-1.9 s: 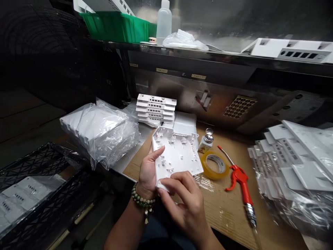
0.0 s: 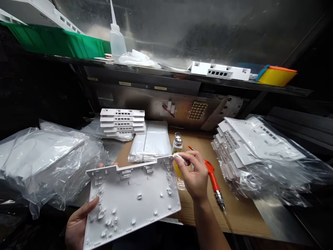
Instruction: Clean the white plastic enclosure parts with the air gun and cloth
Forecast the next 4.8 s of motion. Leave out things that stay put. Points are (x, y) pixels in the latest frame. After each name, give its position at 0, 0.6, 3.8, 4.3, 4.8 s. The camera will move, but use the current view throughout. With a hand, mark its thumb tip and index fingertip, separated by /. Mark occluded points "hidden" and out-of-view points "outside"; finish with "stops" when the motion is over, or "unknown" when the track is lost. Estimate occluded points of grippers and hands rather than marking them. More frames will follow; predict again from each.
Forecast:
white plastic enclosure cover: (133, 201) (144, 199) outside outside (119, 227)
red air gun: (212, 175) (212, 175) hidden (197, 193) (209, 168)
small white cloth: (178, 159) (189, 161) hidden hidden hidden
left hand: (97, 197)/(108, 173) (120, 196)/(128, 171) outside unknown
right hand: (179, 158)/(177, 156) (186, 160)/(187, 158) unknown

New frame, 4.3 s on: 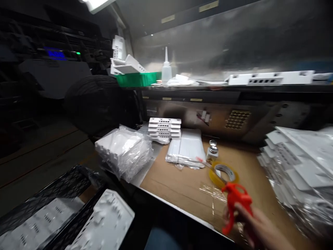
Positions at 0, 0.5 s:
white plastic enclosure cover: (134, 223) (163, 206)
red air gun: (237, 201) (253, 181)
right hand: (232, 203)/(227, 216) (237, 184)/(234, 176)

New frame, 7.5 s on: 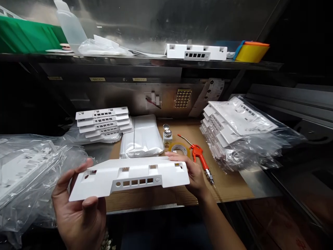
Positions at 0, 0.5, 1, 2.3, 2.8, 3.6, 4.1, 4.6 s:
white plastic enclosure cover: (131, 177) (150, 173) (161, 173) (127, 171) (123, 172) (124, 170) (124, 164) (139, 177)
small white cloth: hidden hidden hidden (175, 147) (130, 191) (113, 217) (159, 185) (182, 155)
left hand: (97, 197)/(72, 169) (120, 189)/(97, 164) (113, 197)/(99, 165) (98, 181)/(99, 168) (105, 186)/(105, 167) (111, 185)/(117, 167) (84, 189)/(94, 169) (77, 199)/(100, 172)
right hand: (175, 168)/(170, 159) (182, 170)/(180, 160) (187, 173)/(186, 161) (173, 150)/(174, 146) (133, 192)/(128, 188) (125, 216)/(113, 215) (157, 186)/(156, 182) (181, 154)/(177, 156)

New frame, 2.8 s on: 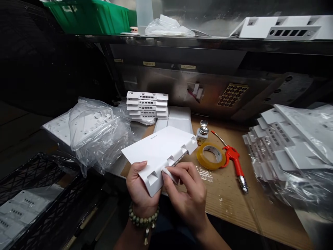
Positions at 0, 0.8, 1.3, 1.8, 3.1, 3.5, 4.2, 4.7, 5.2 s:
white plastic enclosure cover: (160, 153) (162, 151) (161, 146) (172, 164) (175, 167) (184, 167) (180, 161) (185, 153) (176, 148)
small white cloth: (167, 173) (152, 190) (201, 180) (225, 159) (238, 160) (230, 162) (232, 171) (230, 163) (158, 181)
left hand: (145, 160)/(146, 144) (150, 161)/(155, 147) (129, 155)/(137, 141) (121, 161)/(139, 146) (156, 168)/(158, 164) (164, 178)/(169, 171) (146, 149)/(158, 146) (155, 167)/(165, 133) (169, 160)/(155, 136)
right hand: (168, 175)/(166, 170) (160, 194)/(154, 189) (198, 181)/(199, 177) (225, 157)/(217, 157) (237, 160)/(233, 158) (234, 161)/(226, 163) (234, 171)/(228, 166) (231, 163)/(229, 158) (165, 184)/(160, 180)

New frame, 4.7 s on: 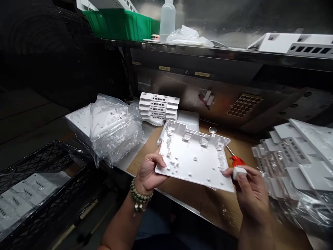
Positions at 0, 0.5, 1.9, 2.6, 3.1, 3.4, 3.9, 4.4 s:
white plastic enclosure cover: (194, 157) (186, 151) (166, 151) (165, 160) (173, 175) (176, 174) (182, 176) (182, 173)
small white cloth: (239, 173) (168, 180) (226, 173) (238, 164) (235, 150) (233, 152) (194, 151) (198, 149)
left hand: (165, 167)/(176, 136) (180, 162)/(166, 137) (142, 160)/(139, 140) (139, 167)/(137, 146) (147, 187)/(144, 151) (149, 184)/(147, 151) (177, 189)/(168, 154) (173, 186)/(164, 150)
right hand: (240, 174)/(239, 168) (174, 184)/(170, 179) (228, 174)/(228, 172) (237, 165)/(237, 163) (234, 150)/(231, 148) (232, 152)/(230, 152) (197, 157)/(196, 149) (206, 155)/(204, 148)

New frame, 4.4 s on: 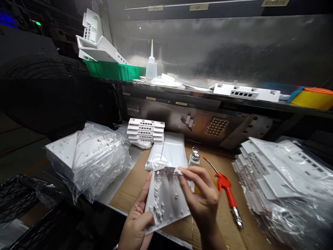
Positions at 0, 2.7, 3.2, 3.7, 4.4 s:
white plastic enclosure cover: (168, 197) hidden hidden (172, 222) (225, 202)
red air gun: (225, 185) hidden (237, 196) (233, 193) (233, 193)

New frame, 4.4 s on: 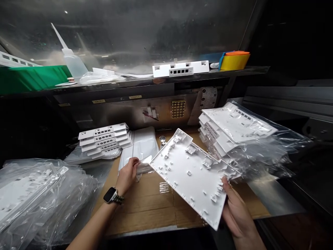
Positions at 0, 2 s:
white plastic enclosure cover: (194, 176) (138, 177)
clear plastic bag: (142, 149) (140, 140)
left hand: (139, 164)/(139, 161) (136, 148)/(136, 142)
right hand: (222, 176)/(212, 171) (159, 155)/(156, 159)

